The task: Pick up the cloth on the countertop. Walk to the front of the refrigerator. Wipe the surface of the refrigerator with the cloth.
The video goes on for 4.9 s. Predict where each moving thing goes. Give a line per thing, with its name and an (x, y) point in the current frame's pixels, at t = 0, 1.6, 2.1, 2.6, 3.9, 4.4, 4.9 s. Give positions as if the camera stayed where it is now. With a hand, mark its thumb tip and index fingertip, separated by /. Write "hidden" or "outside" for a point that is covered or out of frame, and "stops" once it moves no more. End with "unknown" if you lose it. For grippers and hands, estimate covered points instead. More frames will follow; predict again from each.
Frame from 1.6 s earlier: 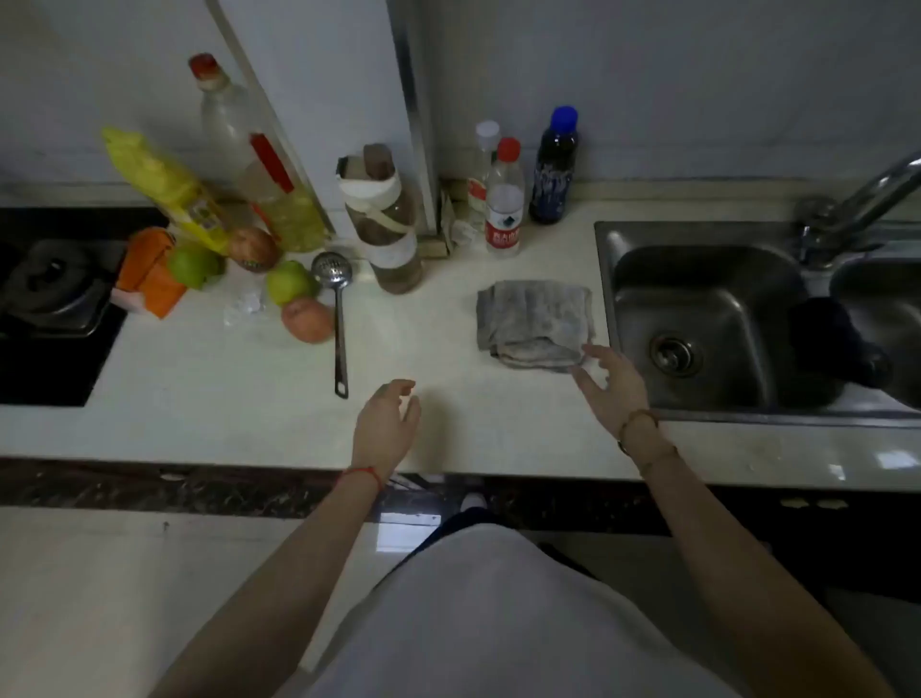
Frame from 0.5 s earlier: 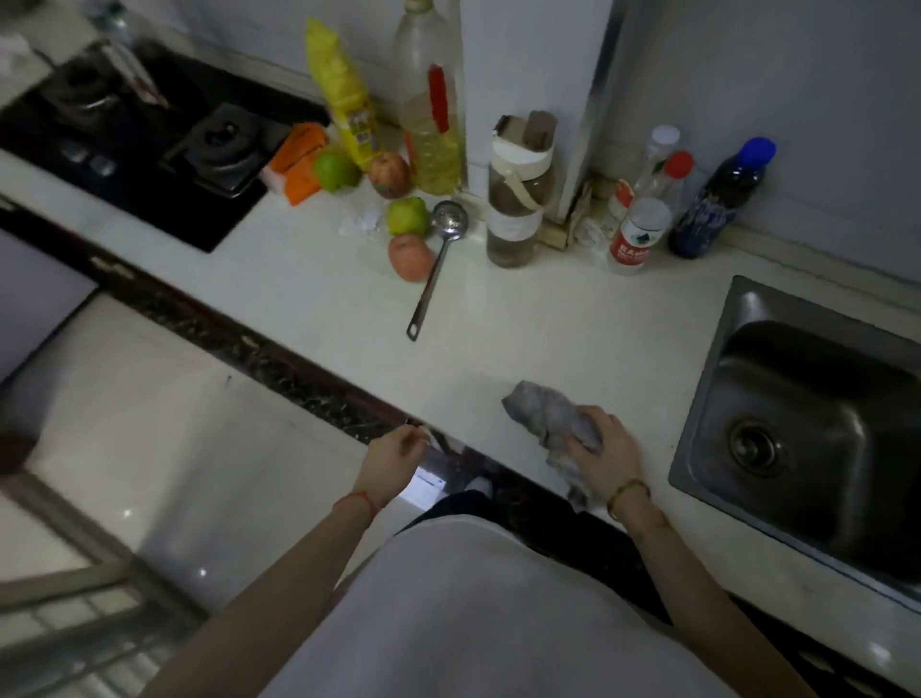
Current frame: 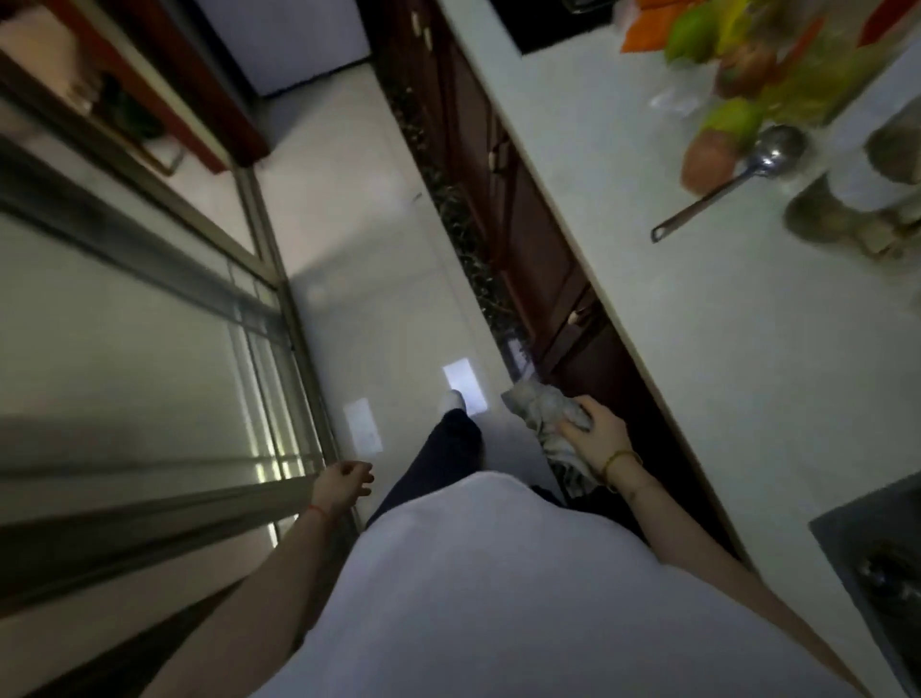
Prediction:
gray cloth: (550, 423) hidden outside outside outside outside outside

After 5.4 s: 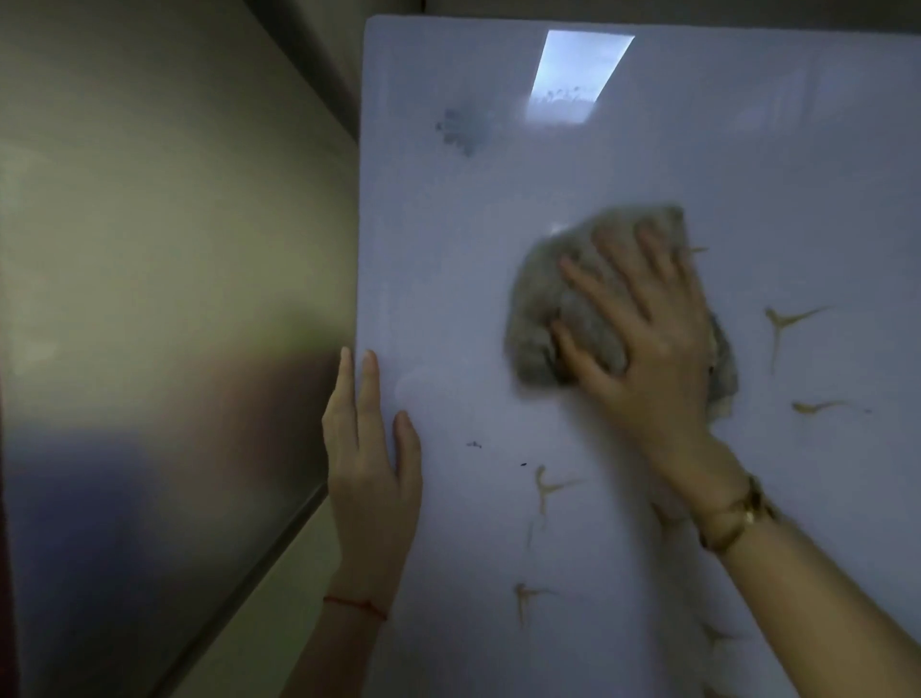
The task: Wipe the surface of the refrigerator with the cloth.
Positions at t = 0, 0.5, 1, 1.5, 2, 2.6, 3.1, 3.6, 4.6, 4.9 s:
gray cloth: (616, 305) (623, 301) (585, 364) (583, 434) (594, 459) (696, 351) (721, 297) (826, 312) (591, 169) (662, 188)
left hand: (398, 412)/(362, 360) (410, 415)/(376, 365) (410, 420)/(376, 368) (416, 431)/(394, 384) (418, 435)/(397, 385) (451, 381)/(431, 323) stops
right hand: (565, 309)/(576, 252) (567, 299)/(590, 248) (525, 382)/(539, 324) (534, 450)/(531, 396) (540, 474)/(544, 416) (636, 354)/(655, 296) (667, 292)/(690, 239) (784, 295)/(826, 247) (526, 180)/(548, 108) (601, 189)/(622, 121)

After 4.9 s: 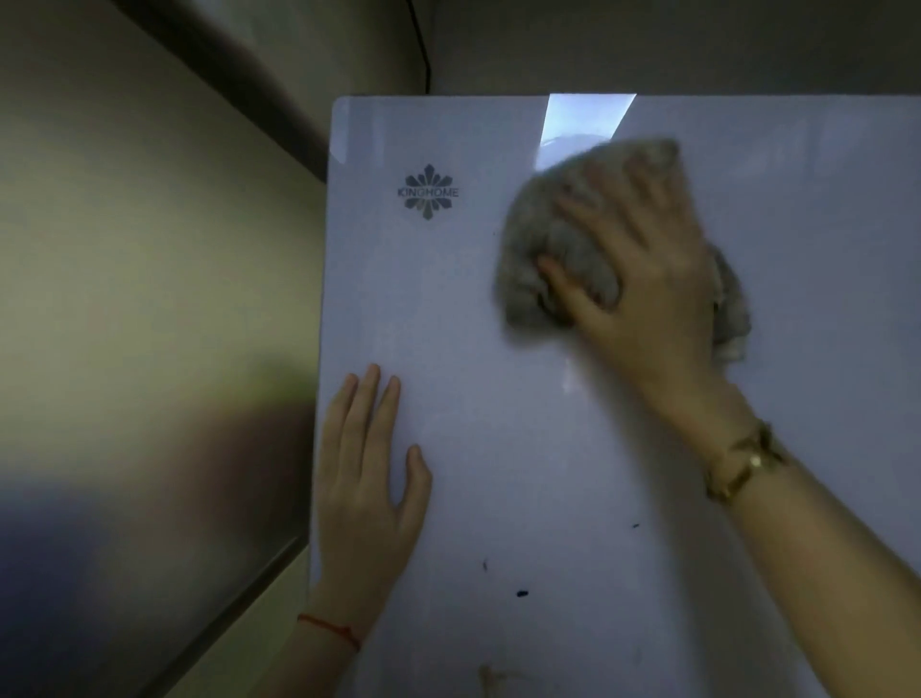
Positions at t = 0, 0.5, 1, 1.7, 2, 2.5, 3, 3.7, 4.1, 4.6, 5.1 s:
gray cloth: (614, 248) (611, 231) (644, 389) (542, 680) (578, 570) (583, 598) (662, 623) (693, 667) outside outside (636, 643)
left hand: (408, 440)/(385, 383) (409, 441)/(384, 382) (400, 486)/(384, 430) (388, 548)/(375, 492) stops
right hand: (552, 250)/(572, 184) (544, 233)/(570, 169) (587, 383)/(611, 328) (504, 686)/(480, 633) (520, 572)/(539, 522) (534, 597)/(551, 547) (613, 614)/(643, 565) (641, 653)/(657, 602) outside outside (586, 643)/(595, 585)

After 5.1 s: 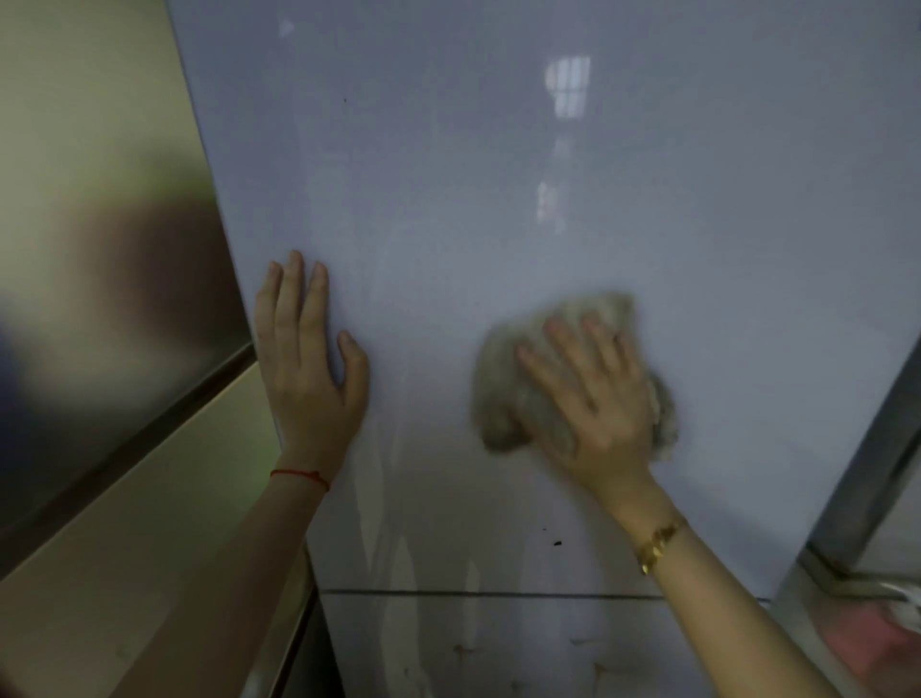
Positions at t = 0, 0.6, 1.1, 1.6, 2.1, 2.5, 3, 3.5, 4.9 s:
gray cloth: (568, 377) (537, 248) (530, 196) (518, 103) (570, 489) (538, 613) (472, 654) (446, 679) (456, 638)
left hand: (336, 325)/(309, 270) (337, 325)/(311, 270) (337, 324)/(310, 271) (339, 324)/(312, 268) (370, 468)/(364, 424) (396, 626)/(393, 585) (373, 673)/(360, 650) stops
right hand: (525, 383)/(534, 336) (481, 257)/(513, 193) (470, 214)/(505, 142) (446, 117)/(489, 39) (549, 487)/(526, 460) (515, 609)/(512, 587) (448, 648)/(437, 644) (424, 679)/(415, 661) (425, 636)/(429, 615)

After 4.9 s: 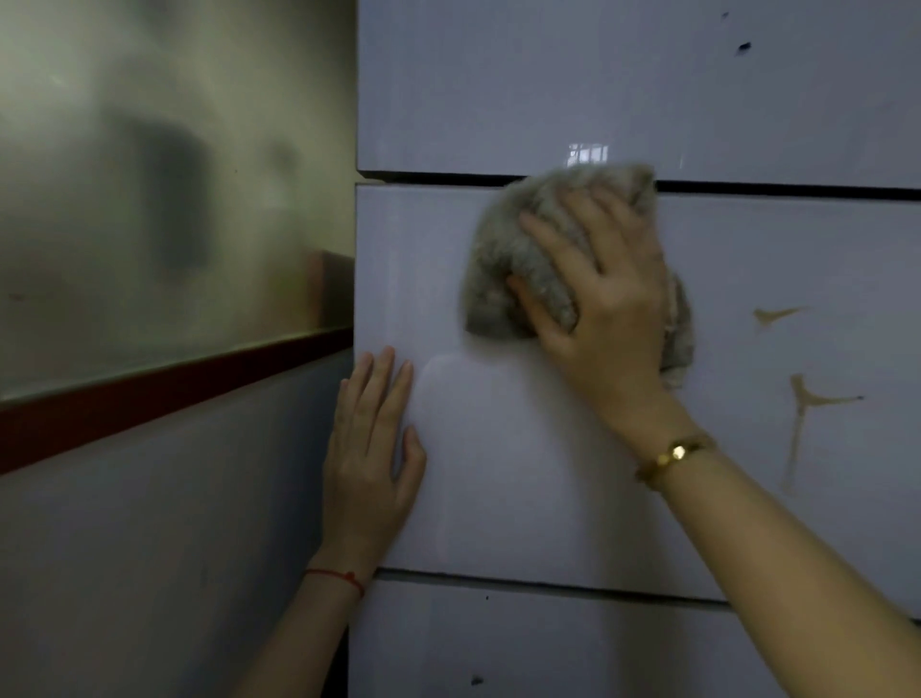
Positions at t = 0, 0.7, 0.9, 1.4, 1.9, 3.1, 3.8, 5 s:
gray cloth: (578, 263) (552, 483) (592, 337) (702, 536) (795, 458) (685, 425) (818, 292) (608, 590)
left hand: (404, 420)/(399, 363) (405, 419)/(398, 363) (403, 420)/(397, 362) (505, 425)/(509, 367) (529, 411)/(533, 355) (531, 413)/(535, 357) (530, 413)/(539, 355) (408, 648)/(405, 589)
right hand: (526, 265)/(538, 212) (517, 488)/(490, 445) (557, 336)/(556, 288) (672, 525)/(662, 481) (786, 452)/(798, 415) (657, 410)/(647, 368) (788, 280)/(824, 235) (612, 578)/(606, 544)

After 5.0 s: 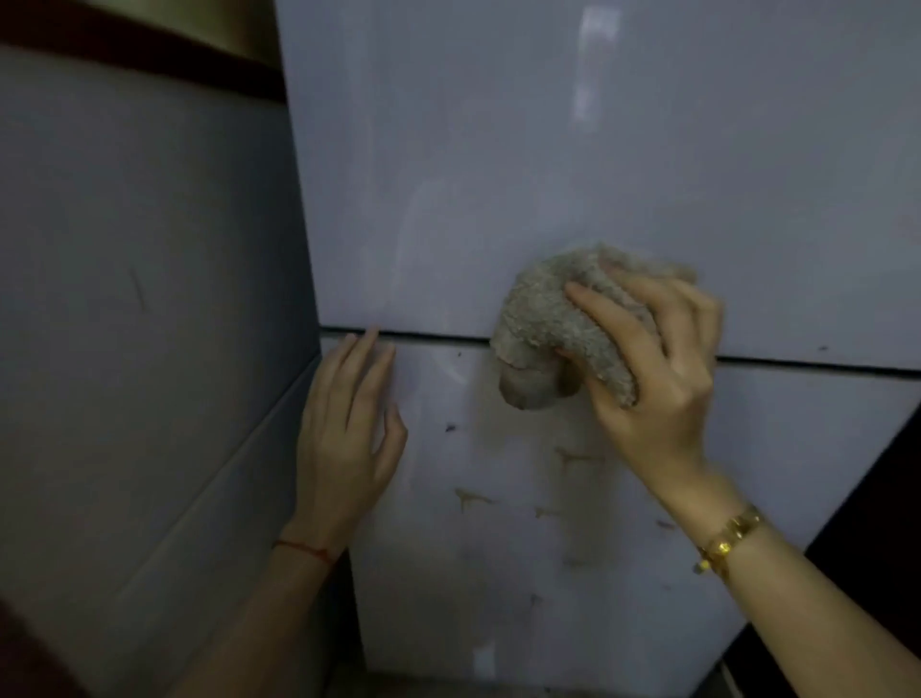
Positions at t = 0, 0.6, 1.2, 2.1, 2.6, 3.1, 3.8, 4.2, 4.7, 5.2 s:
gray cloth: (584, 325) (497, 514) (495, 505) (499, 542) (531, 467) (531, 504) (546, 558) (543, 600) (537, 623) (584, 537)
left hand: (385, 394)/(378, 342) (379, 454)/(362, 418) (379, 454)/(360, 417) (379, 458)/(359, 418) (406, 432)/(393, 394) (406, 435)/(387, 395) (417, 450)/(400, 413) (433, 469)/(421, 433) stops
right hand: (590, 317)/(588, 277) (467, 513)/(443, 503) (472, 508)/(448, 497) (479, 546)/(452, 535) (485, 481)/(493, 441) (509, 500)/(489, 487) (526, 553)/(505, 543) (528, 597)/(505, 582) (531, 623)/(501, 605) (561, 533)/(588, 509)

